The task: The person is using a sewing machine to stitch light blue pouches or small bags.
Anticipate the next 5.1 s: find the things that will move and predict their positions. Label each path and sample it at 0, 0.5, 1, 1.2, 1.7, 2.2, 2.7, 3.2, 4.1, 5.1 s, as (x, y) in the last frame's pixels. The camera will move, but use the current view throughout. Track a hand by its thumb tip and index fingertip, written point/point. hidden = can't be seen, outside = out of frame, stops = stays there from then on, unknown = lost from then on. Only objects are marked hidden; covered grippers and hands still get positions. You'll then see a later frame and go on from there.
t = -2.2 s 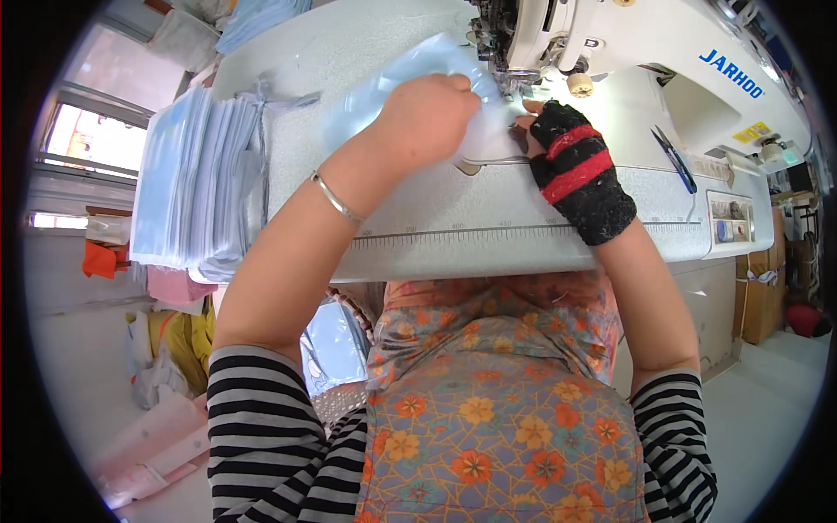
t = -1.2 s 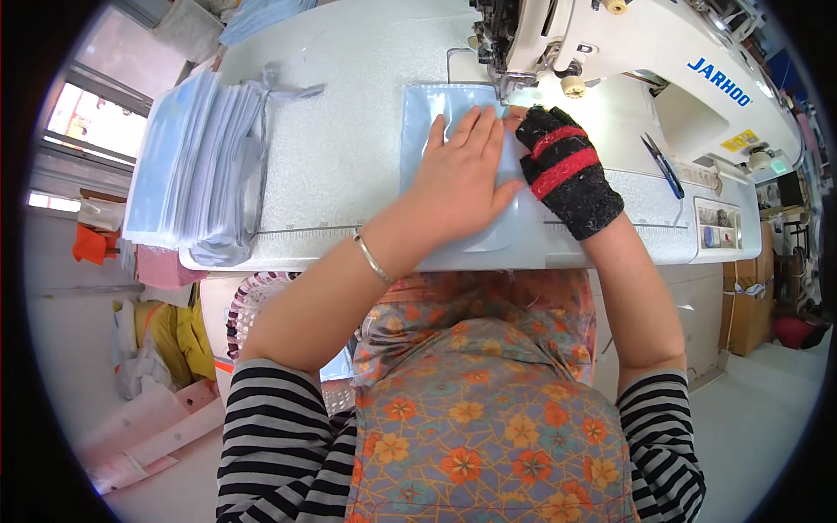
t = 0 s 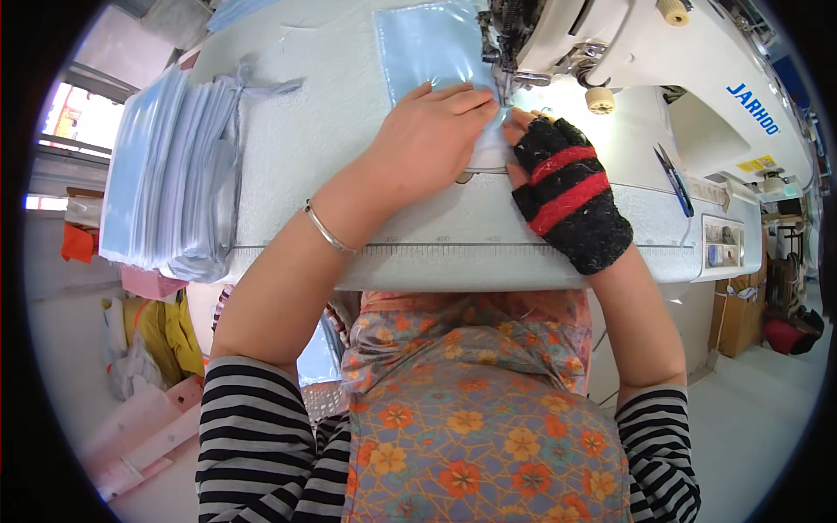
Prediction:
light blue plastic pouch: (435, 68) (408, 93) (410, 106) (409, 110) (411, 79) (407, 58) (371, 113) (256, 356) (238, 382) hidden
light blue plastic pouch: (132, 167) (132, 167) (132, 167) (132, 167) (132, 167) (132, 167) (132, 167) (131, 158) (129, 139) (428, 218)
left hand: (467, 133)/(491, 107) (482, 155)/(500, 123) (486, 185)/(498, 146) (496, 182)/(506, 143) (486, 152)/(496, 126) (458, 110)/(468, 83) (385, 171)/(399, 139) (275, 366)/(264, 349) (130, 172)/(129, 155) (483, 184)/(496, 162)
right hand: (522, 165)/(511, 134) (530, 150)/(511, 128) (537, 150)/(515, 122) (535, 162)/(511, 133) (535, 155)/(512, 130) (542, 144)/(528, 132) (548, 141)/(529, 127) (571, 113)/(557, 98) (551, 135)/(538, 125) (519, 224)/(502, 197)

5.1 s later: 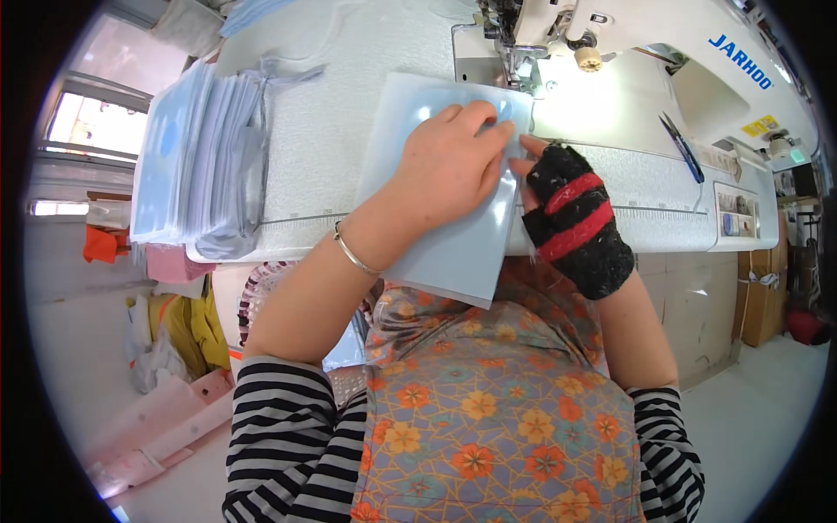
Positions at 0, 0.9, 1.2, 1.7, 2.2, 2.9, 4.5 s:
light blue plastic pouch: (445, 186) (443, 187) (452, 183) (456, 173) (455, 134) (439, 51) (427, 130)
left hand: (495, 154)/(506, 132) (483, 128)/(495, 111) (502, 143)/(514, 110) (504, 124)/(509, 96) (502, 167)/(504, 126) (479, 103)/(497, 93) (502, 140)/(502, 99)
right hand: (532, 192)/(514, 165) (505, 170)/(499, 158) (540, 134)/(532, 118) (545, 144)/(526, 128) (540, 155)/(518, 130) (545, 137)/(516, 105) (541, 141)/(514, 114)

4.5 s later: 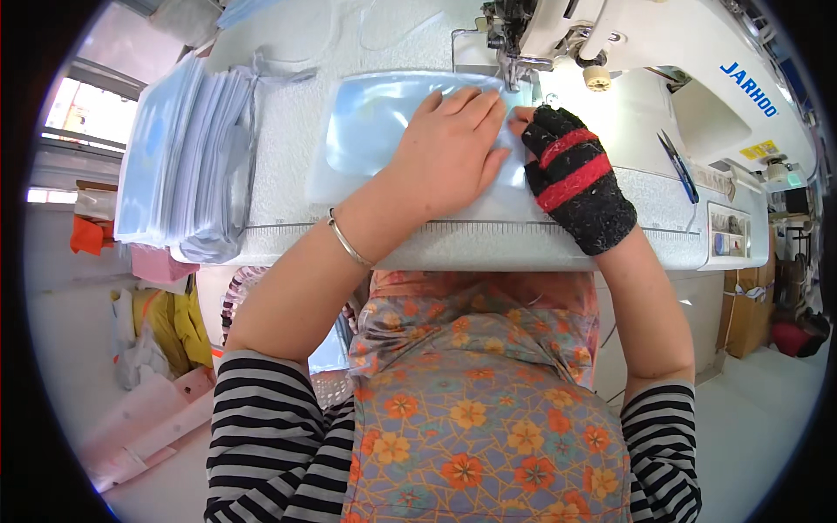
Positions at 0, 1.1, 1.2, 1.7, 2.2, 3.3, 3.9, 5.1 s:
light blue plastic pouch: (421, 137) (413, 73) (412, 72) (428, 142) (462, 174) (452, 67) (418, 81) (421, 96)
left hand: (498, 151)/(500, 109) (479, 106)/(496, 97) (480, 106)/(495, 98) (470, 126)/(487, 103) (511, 179)/(497, 114) (478, 117)/(497, 96) (485, 142)/(501, 110) (489, 124)/(489, 81)
right hand: (537, 154)/(512, 125) (537, 142)/(514, 115) (537, 141)/(513, 115) (532, 142)/(507, 119) (531, 148)/(516, 120) (512, 159)/(515, 119) (535, 135)/(524, 111) (535, 146)/(527, 123)

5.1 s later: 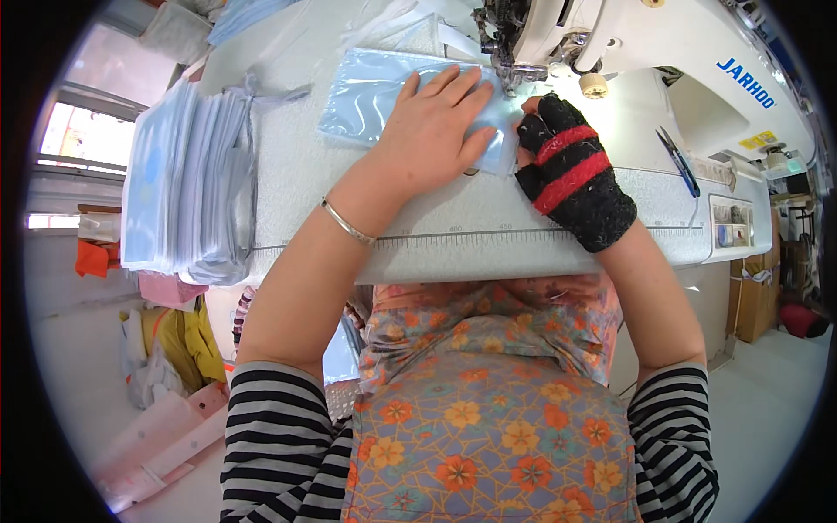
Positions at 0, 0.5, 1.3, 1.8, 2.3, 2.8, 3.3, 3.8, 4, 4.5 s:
light blue plastic pouch: (416, 107) (414, 90) (414, 72) (418, 76) (420, 79) (417, 75) (411, 88) (412, 106) (415, 105) (415, 80)
left hand: (486, 131)/(484, 88) (484, 135)/(484, 95) (468, 127)/(478, 104) (460, 140)/(482, 120) (485, 131)/(491, 120) (483, 129)/(494, 114) (486, 142)/(493, 112) (492, 154)/(499, 124) (487, 162)/(498, 139) (484, 135)/(500, 113)
right hand: (533, 151)/(524, 129) (716, 162)/(719, 135) (793, 199)/(796, 184) (524, 132)/(516, 116) (531, 134)/(533, 129) (531, 149)/(510, 124) (532, 150)/(510, 128) (536, 150)/(512, 125) stops

